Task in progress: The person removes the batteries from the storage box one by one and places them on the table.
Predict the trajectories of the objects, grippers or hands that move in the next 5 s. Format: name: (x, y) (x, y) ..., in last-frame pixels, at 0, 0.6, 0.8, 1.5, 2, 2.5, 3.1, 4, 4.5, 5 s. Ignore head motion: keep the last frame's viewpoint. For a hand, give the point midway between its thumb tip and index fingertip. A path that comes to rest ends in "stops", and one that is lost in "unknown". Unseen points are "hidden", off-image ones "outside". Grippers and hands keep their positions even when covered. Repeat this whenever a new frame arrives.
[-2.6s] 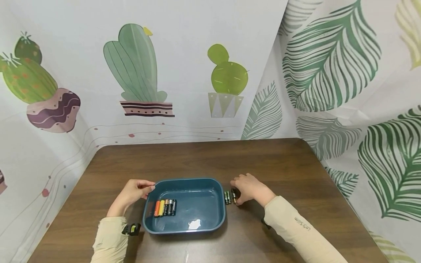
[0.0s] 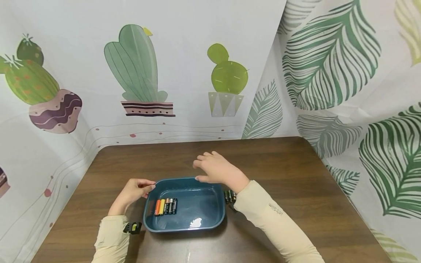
black battery with white lettering: (174, 207) (174, 207) (174, 207) (174, 205) hidden hidden (174, 206) (182, 195) (190, 191) (199, 188)
right hand: (196, 175) (177, 188) (173, 192) (172, 205) (172, 209) (172, 209) (173, 207) (179, 198) (188, 193) (198, 189)

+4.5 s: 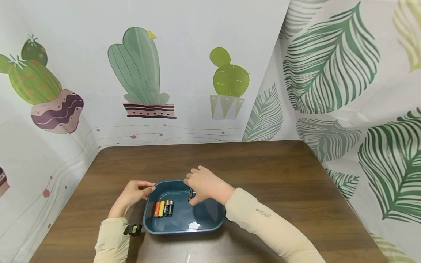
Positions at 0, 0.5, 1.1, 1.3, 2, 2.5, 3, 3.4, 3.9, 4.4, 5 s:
black battery with white lettering: (191, 193) (200, 190) (212, 186) (217, 185) (232, 188) (238, 195) stops
right hand: (188, 195) (199, 191) (213, 188) (218, 188) (233, 190) (239, 196) (239, 198) stops

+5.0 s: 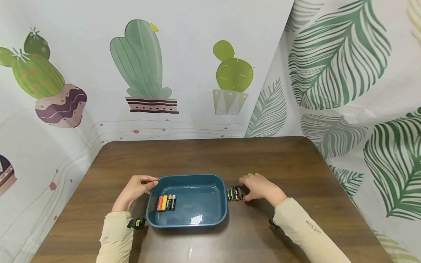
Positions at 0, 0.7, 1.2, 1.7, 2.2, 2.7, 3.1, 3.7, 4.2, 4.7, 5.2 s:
right hand: (244, 194) (244, 199) (244, 200) (245, 200) (243, 189) (220, 174) (202, 171) (178, 179) (171, 192) (171, 203) (173, 207)

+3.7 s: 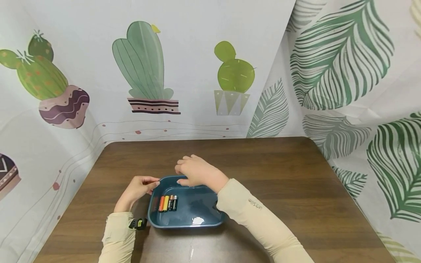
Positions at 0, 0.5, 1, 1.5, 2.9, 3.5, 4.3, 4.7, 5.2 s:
black and silver battery: (175, 203) (175, 203) (174, 203) (175, 204) (187, 190) (196, 187) (216, 181) (227, 179) (239, 181)
right hand: (179, 180) (172, 193) (173, 204) (175, 207) (185, 191) (196, 190) (218, 184) (228, 181) (241, 184)

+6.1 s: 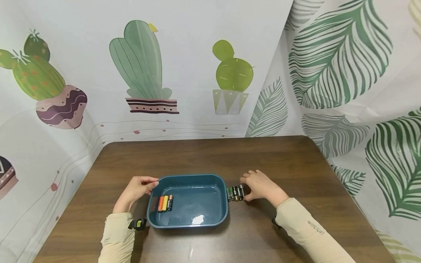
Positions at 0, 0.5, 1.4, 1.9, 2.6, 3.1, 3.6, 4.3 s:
right hand: (245, 193) (244, 194) (245, 194) (232, 186) (198, 178) (175, 183) (168, 197) (167, 203)

